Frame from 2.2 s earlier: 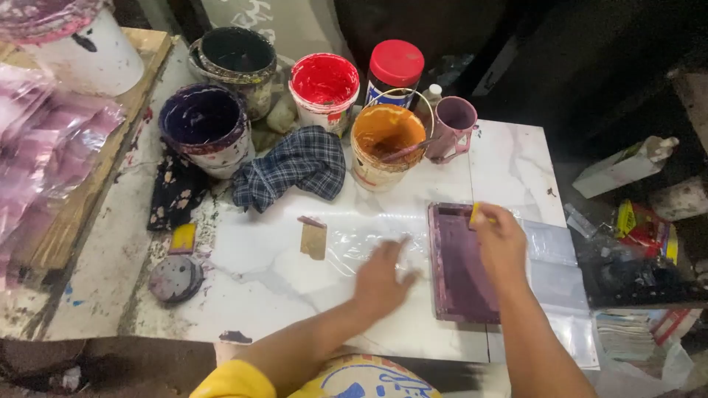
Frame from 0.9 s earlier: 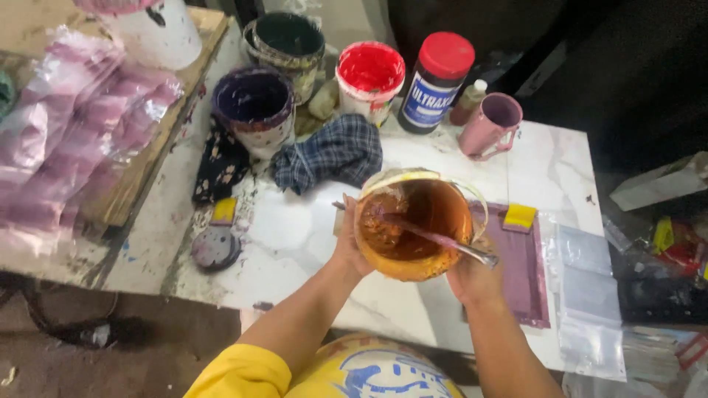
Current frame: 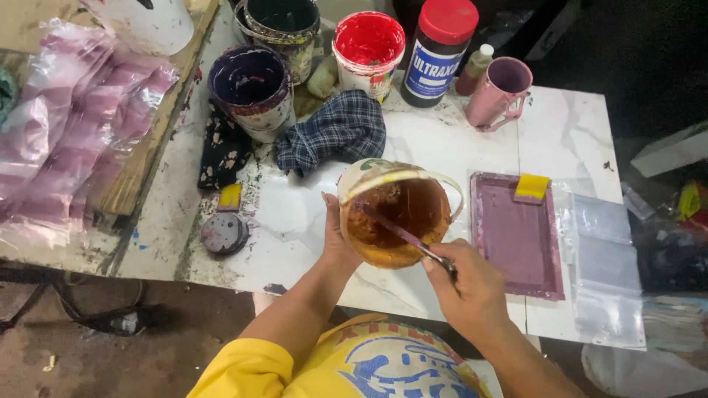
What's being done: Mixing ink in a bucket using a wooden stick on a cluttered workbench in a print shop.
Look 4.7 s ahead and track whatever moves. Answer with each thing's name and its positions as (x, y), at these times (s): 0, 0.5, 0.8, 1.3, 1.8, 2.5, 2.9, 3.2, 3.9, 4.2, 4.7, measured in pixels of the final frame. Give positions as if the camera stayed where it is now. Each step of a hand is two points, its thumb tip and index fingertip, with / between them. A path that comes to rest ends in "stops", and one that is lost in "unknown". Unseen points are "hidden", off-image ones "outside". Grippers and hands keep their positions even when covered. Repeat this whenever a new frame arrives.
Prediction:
white bucket of orange ink: (394, 213) (400, 214) (406, 219) (400, 215) (361, 196) (347, 177) (360, 184) (374, 192) (383, 197) (381, 192) (379, 198)
ink-stained stirring stick: (409, 238) (431, 244) (420, 239) (417, 232) (373, 207) stops
pink plastic mug: (499, 93) (499, 93) (499, 93) (499, 93) (499, 93) (494, 91) (473, 136) (457, 144) (471, 128) (478, 112) (471, 110)
left hand: (322, 196)/(374, 181) (340, 188)/(371, 178) (351, 191)/(371, 180) (344, 182)/(357, 173) (306, 175)/(340, 169) (293, 171)/(319, 159) (305, 180)/(326, 170) (312, 186)/(335, 176) (321, 184)/(344, 175) (325, 175)/(341, 174) (305, 174)/(349, 170)
right hand: (429, 265)/(434, 250) (482, 284)/(474, 280) (439, 251)/(438, 249) (439, 259)/(440, 259) (513, 172)/(526, 153) (494, 131)/(499, 149) (481, 195)/(491, 203) (461, 205)/(470, 199) (483, 184)/(484, 188) (505, 152)/(496, 164) (486, 129)/(477, 136)

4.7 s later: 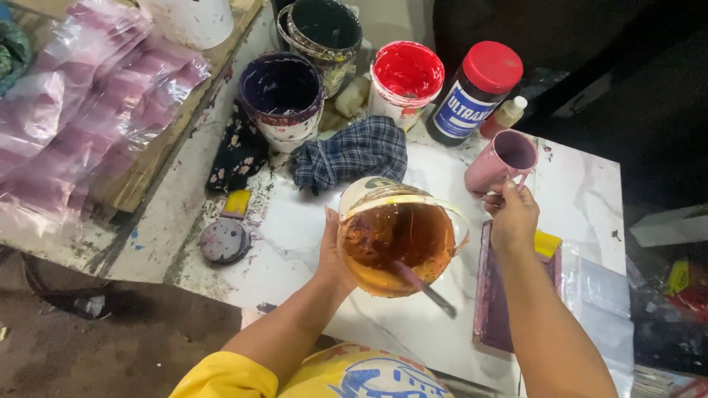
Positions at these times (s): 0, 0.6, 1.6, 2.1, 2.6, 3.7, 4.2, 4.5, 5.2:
white bucket of orange ink: (396, 237) (399, 239) (411, 257) (404, 263) (359, 271) (387, 284) (384, 279) (393, 287) (391, 286)
ink-stained stirring stick: (421, 286) (419, 291) (407, 294) (405, 298) (379, 297) (414, 322) (378, 321) (410, 304) (379, 318)
left hand: (327, 201)/(369, 200) (334, 211)/(372, 198) (350, 227)/(390, 216) (341, 222)/(384, 216) (289, 241)/(345, 238) (322, 249)/(363, 232) (323, 248)/(359, 230) (337, 250)/(367, 231) (341, 246)/(365, 230)
right hand: (511, 183)/(501, 188) (430, 330)/(436, 303) (423, 336)/(416, 319) (421, 338)/(419, 325) (387, 322)/(384, 311) (421, 360)/(418, 349) (389, 355)/(384, 344) (425, 325)/(423, 326) (408, 344)/(390, 352)

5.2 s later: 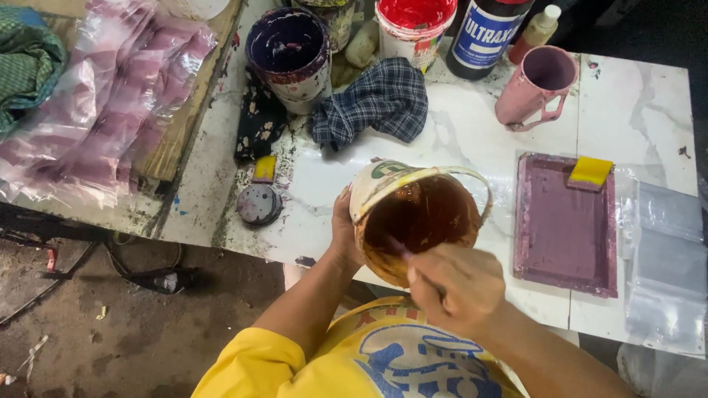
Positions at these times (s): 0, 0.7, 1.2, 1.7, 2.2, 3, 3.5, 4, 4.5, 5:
white bucket of orange ink: (415, 223) (419, 220) (404, 215) (404, 211) (404, 214) (413, 215) (421, 223) (415, 224) (420, 222) (415, 213)
ink-stained stirring stick: (405, 254) (403, 253) (421, 256) (437, 240) (448, 237) (415, 208) (398, 251) (437, 235) (428, 242) (413, 238)
left hand: (359, 188)/(383, 172) (357, 190)/(388, 174) (348, 186)/(370, 170) (346, 175)/(367, 175) (347, 178)/(367, 176) (354, 178)/(378, 177) (362, 196)/(403, 186) (360, 192)/(381, 171) (359, 186)/(400, 173) (358, 184)/(381, 163)
right hand: (426, 265)/(409, 274) (418, 268)/(408, 272) (446, 271)/(434, 282) (456, 257)/(454, 263) (461, 246)/(459, 254) (419, 225)/(412, 225) (401, 264)/(401, 266) (453, 249)/(438, 258) (439, 248)/(436, 252) (419, 258)/(421, 255)

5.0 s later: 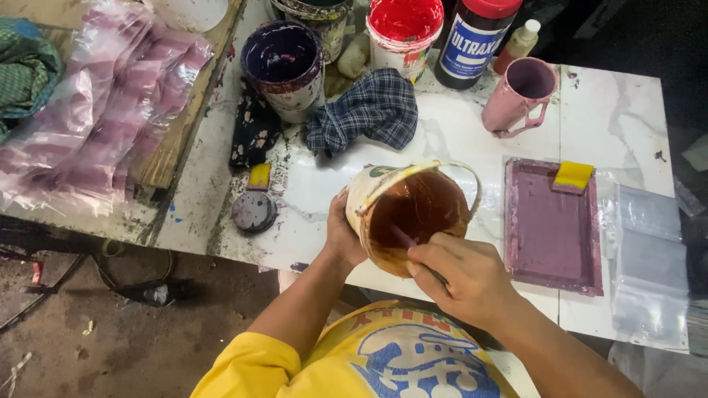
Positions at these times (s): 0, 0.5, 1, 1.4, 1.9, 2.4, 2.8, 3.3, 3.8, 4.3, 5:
white bucket of orange ink: (407, 218) (409, 221) (407, 228) (406, 224) (414, 227) (416, 230) (413, 227) (408, 226) stops
ink-stained stirring stick: (406, 240) (432, 259) (425, 267) (425, 257) (407, 262) (420, 240) (420, 240) (444, 227) (434, 260) (433, 245) (442, 248)
left hand: (352, 190)/(374, 170) (348, 191)/(381, 176) (347, 195)/(379, 175) (351, 190)/(379, 173) (363, 194)/(388, 177) (359, 199)/(392, 186) (357, 197)/(396, 184) (354, 197)/(382, 177) (351, 190)/(378, 172) (357, 189)/(383, 174) (352, 193)/(377, 175)
right hand: (412, 259)/(414, 256) (453, 282)/(444, 290) (455, 280)/(443, 297) (444, 275)/(437, 283) (423, 278)/(414, 269) (436, 251)/(428, 258) (433, 244)/(430, 249) (453, 235)/(451, 236) (453, 276)/(458, 302) (447, 265)/(436, 258) (447, 256)/(442, 254)

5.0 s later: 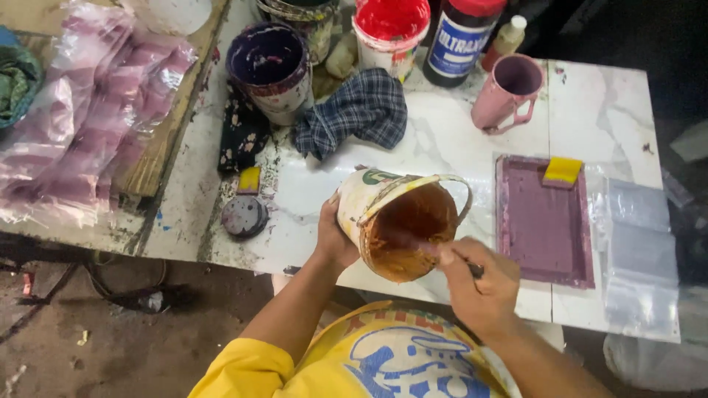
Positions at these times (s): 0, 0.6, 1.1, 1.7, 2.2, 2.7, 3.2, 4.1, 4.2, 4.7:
white bucket of orange ink: (398, 224) (398, 227) (448, 215) (486, 226) (478, 228) (469, 229) (466, 228) (456, 236) (456, 235) (451, 232)
ink-stained stirring stick: (434, 249) (430, 242) (465, 263) (520, 277) (509, 270) (497, 251) (469, 277) (516, 256) (485, 275) (489, 268)
left hand: (342, 196)/(367, 176) (351, 193)/(372, 174) (402, 172)/(435, 170) (455, 174)/(484, 179) (435, 184)/(467, 180) (420, 184)/(458, 183) (417, 186)/(451, 178) (403, 195)/(433, 191) (404, 193)/(433, 190) (399, 190)/(433, 190)
right hand: (439, 257)/(434, 255) (445, 256)/(434, 255) (484, 276)/(479, 269) (537, 297)/(524, 286) (513, 293)/(509, 271) (506, 266)/(501, 260) (481, 300)/(476, 285) (531, 284)/(523, 270) (491, 292)/(485, 283) (500, 282)/(486, 265)

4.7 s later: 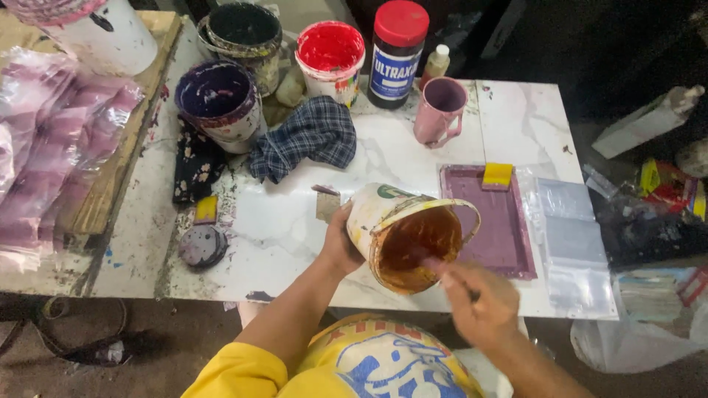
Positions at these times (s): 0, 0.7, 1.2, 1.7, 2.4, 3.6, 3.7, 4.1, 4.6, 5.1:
ink-stained stirring stick: (435, 265) (442, 250) (421, 261) (421, 278) (413, 275) (416, 279) (437, 250) (409, 277) (421, 287) (426, 273)
right hand: (445, 277)/(434, 263) (450, 267)/(451, 261) (432, 274)/(428, 265) (425, 287)/(422, 287) (426, 285)/(419, 274) (431, 286)/(425, 276) (442, 267)/(443, 254) (415, 292)/(413, 286) (424, 300)/(426, 284) (456, 314)/(448, 304)

